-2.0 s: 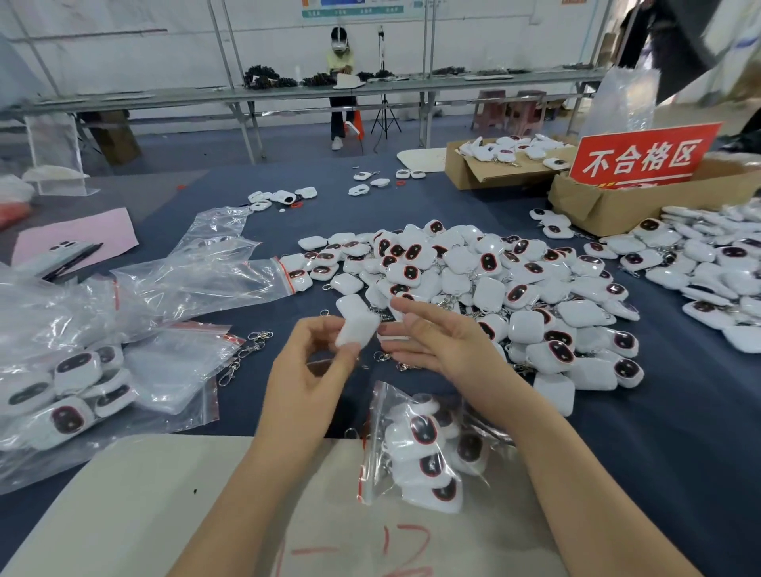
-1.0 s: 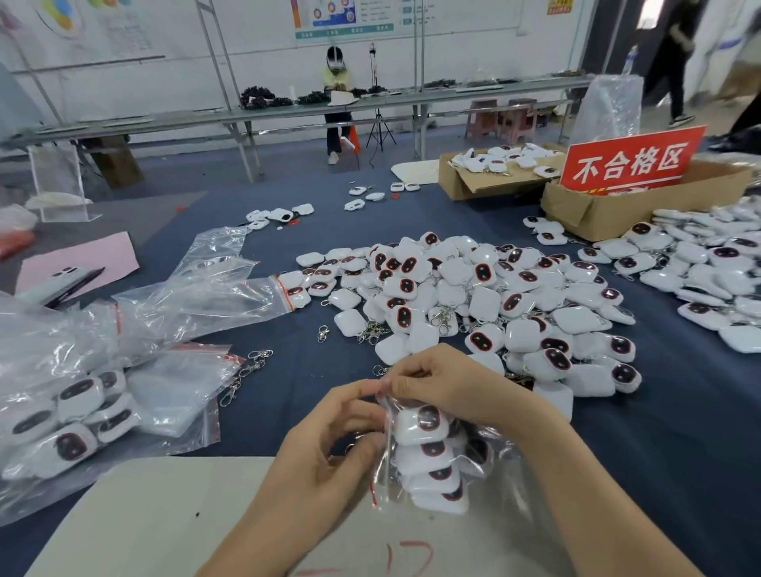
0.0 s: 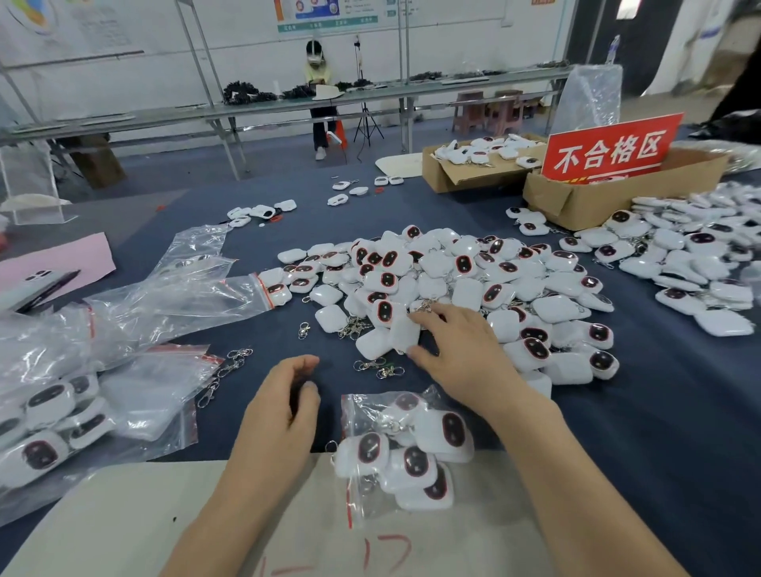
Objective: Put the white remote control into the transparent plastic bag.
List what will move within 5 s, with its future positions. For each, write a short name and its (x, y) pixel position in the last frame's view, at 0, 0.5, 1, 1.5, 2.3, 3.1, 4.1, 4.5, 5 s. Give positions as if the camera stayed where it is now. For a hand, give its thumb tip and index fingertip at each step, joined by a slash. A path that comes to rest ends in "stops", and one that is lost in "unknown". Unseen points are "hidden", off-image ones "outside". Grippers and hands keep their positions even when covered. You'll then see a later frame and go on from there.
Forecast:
transparent zip bag of remotes: (407, 454) (407, 454) (415, 463) (412, 472) stops
white remote control: (404, 333) (404, 336) (404, 339) (403, 340) (362, 340) (361, 353) (361, 349) (362, 348) (370, 354)
left hand: (309, 384)/(322, 362) (287, 445)/(327, 456) (304, 437)/(347, 463) (288, 384)/(321, 375) (372, 355)/(366, 332) (357, 348)/(369, 344) (370, 360)/(373, 338) (369, 358)/(372, 336) (369, 349)/(374, 330)
right hand: (410, 342)/(410, 309) (406, 353)/(410, 316) (402, 354)/(412, 315) (401, 361)/(406, 316) (373, 338)/(370, 326) (371, 345)/(362, 328) (372, 342)/(366, 332) (373, 339)/(366, 329) (378, 342)/(356, 334)

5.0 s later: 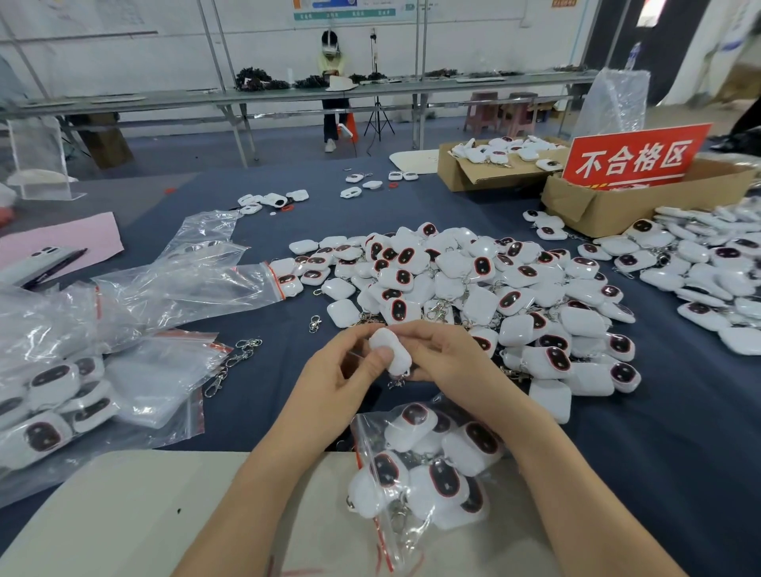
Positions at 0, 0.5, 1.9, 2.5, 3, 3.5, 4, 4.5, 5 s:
transparent zip bag of remotes: (424, 477) (424, 477) (424, 477) (424, 477) (424, 477) (424, 477) (424, 477) (443, 488) (445, 490)
white remote control: (390, 352) (381, 342) (378, 365) (316, 338) (284, 403) (279, 482) (299, 494) (317, 497) (352, 467)
left hand: (387, 347)/(391, 327) (385, 346)/(385, 315) (370, 336)/(374, 352) (291, 312)/(321, 322) (269, 388)/(304, 368) (299, 492)/(298, 431) (313, 514)/(306, 462) (332, 513)/(323, 469) (363, 491)/(344, 448)
right hand: (394, 340)/(373, 330) (387, 350)/(379, 315) (380, 336)/(373, 340) (422, 334)/(404, 327) (426, 366)/(401, 356) (417, 322)/(386, 323) (405, 387)/(344, 434) (370, 431)/(357, 453) (365, 427)/(353, 444)

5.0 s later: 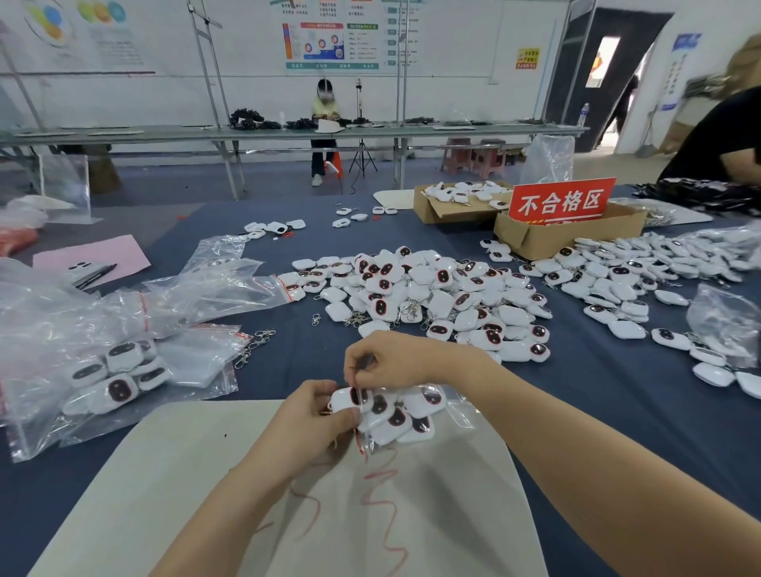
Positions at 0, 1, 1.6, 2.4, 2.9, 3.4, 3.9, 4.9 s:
white remote control: (348, 401) (395, 398) stops
white remote control: (373, 328) (373, 328) (373, 328) (368, 327) (362, 318) (364, 310) (370, 314) (373, 317)
left hand: (356, 417)/(342, 393) (340, 388)/(357, 397) (333, 342)/(335, 325) (371, 334)/(364, 316) (359, 325)/(363, 306) (361, 316)/(368, 303) (360, 306)/(371, 306) (364, 310)/(377, 304)
right hand: (357, 375)/(349, 385) (391, 313)/(373, 312) (394, 328)/(386, 320) (388, 322)/(382, 309) (381, 330)/(380, 306) (369, 312)/(369, 299) (377, 308)/(375, 309) (378, 310)/(375, 314)

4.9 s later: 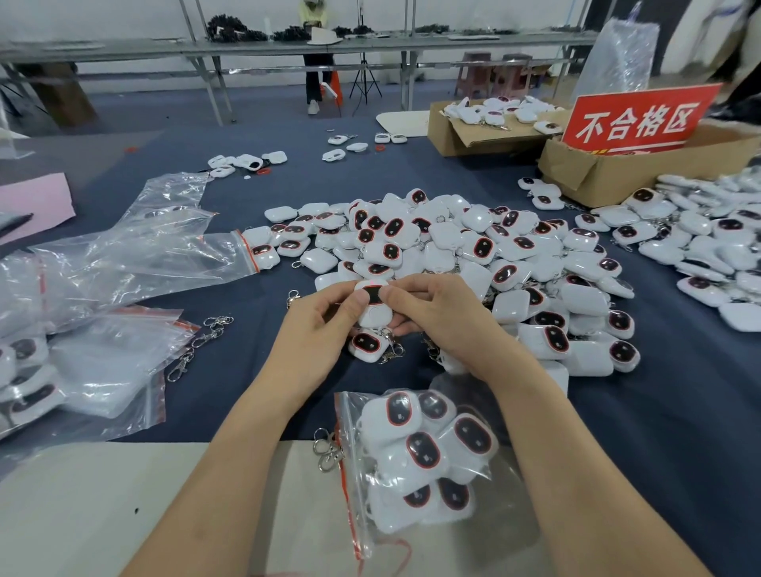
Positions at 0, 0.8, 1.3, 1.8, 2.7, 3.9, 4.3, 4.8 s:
white remote control: (373, 303) (372, 301) (382, 289) (367, 277) (354, 280) (361, 274) (359, 273) (333, 277)
left hand: (360, 292)/(381, 283) (374, 316)/(384, 283) (382, 299)/(381, 262) (365, 286)/(359, 245) (346, 276)/(349, 250) (343, 271)/(354, 255) (346, 281)/(353, 256) (320, 261)/(333, 265)
right hand: (382, 291)/(377, 296) (385, 293)/(379, 295) (396, 290)/(378, 273) (371, 287)/(371, 245) (362, 278)/(361, 265) (388, 261)/(375, 254) (383, 268)/(374, 254) (368, 281)/(352, 268)

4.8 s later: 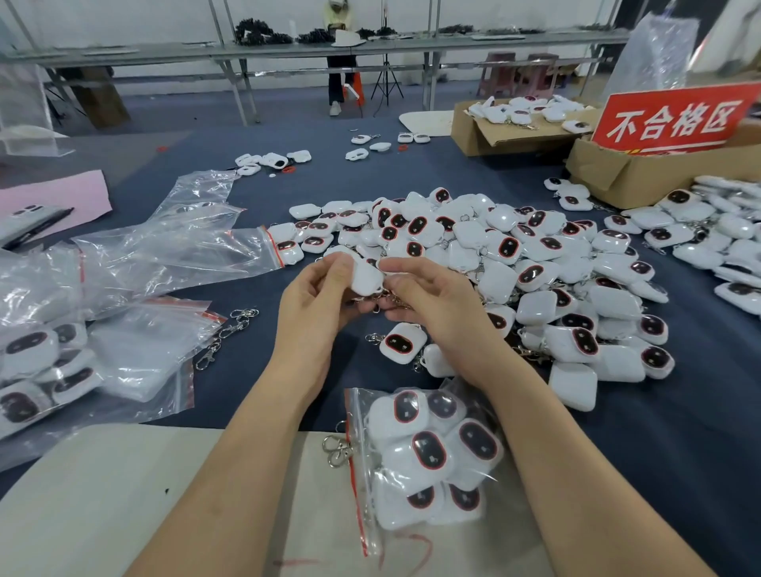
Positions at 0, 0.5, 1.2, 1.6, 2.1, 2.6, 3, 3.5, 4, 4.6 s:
transparent zip bag of remotes: (432, 466) (432, 466) (428, 435) stops
white remote control: (358, 272) (263, 352) (364, 394) (428, 407) (437, 403) stops
white remote control: (354, 283) (354, 283) (354, 283) (354, 283) (354, 283) (355, 282) (343, 280) (378, 295) (367, 298) (365, 302)
left hand: (345, 257)/(356, 261) (259, 329)/(270, 313) (349, 395)/(359, 372) (365, 429)/(359, 367) (281, 365)/(310, 353) (361, 278)/(335, 282) (347, 292)/(348, 263) (382, 316)/(384, 265) (359, 294)/(366, 288) (356, 296)/(366, 293)
right hand: (392, 277)/(377, 264) (388, 342)/(336, 383) (392, 341)/(374, 364) (382, 342)/(367, 365) (398, 296)/(370, 299) (414, 303)/(398, 298) (411, 300)/(394, 296) (377, 284)/(356, 288) (377, 294)/(356, 277) (374, 299)/(350, 286)

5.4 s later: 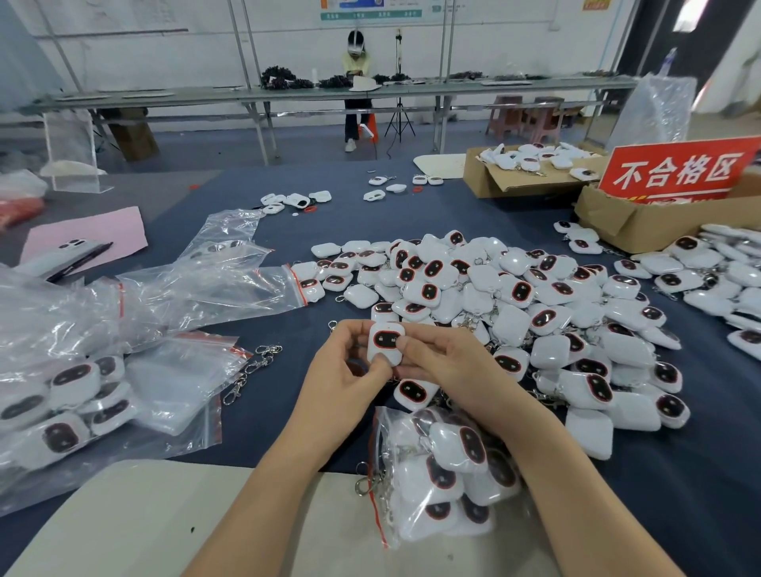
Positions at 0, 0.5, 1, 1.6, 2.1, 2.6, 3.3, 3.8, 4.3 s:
white remote control: (385, 343) (389, 339) (390, 339) (388, 332) (393, 333) (393, 337) (380, 340) (379, 334) (402, 335)
left hand: (389, 352)/(387, 330) (385, 346)/(390, 326) (404, 345)/(386, 317) (386, 342)/(384, 303) (381, 337)/(389, 312) (378, 335)/(388, 318) (359, 330)/(385, 321) (363, 324)/(382, 313) (384, 334)/(393, 307)
right hand: (397, 340)/(378, 325) (399, 335)/(382, 321) (404, 335)/(379, 319) (399, 345)/(392, 305) (402, 330)/(399, 315) (402, 326)/(399, 321) (394, 331)/(379, 320) (390, 332)/(386, 319) (397, 346)/(376, 337)

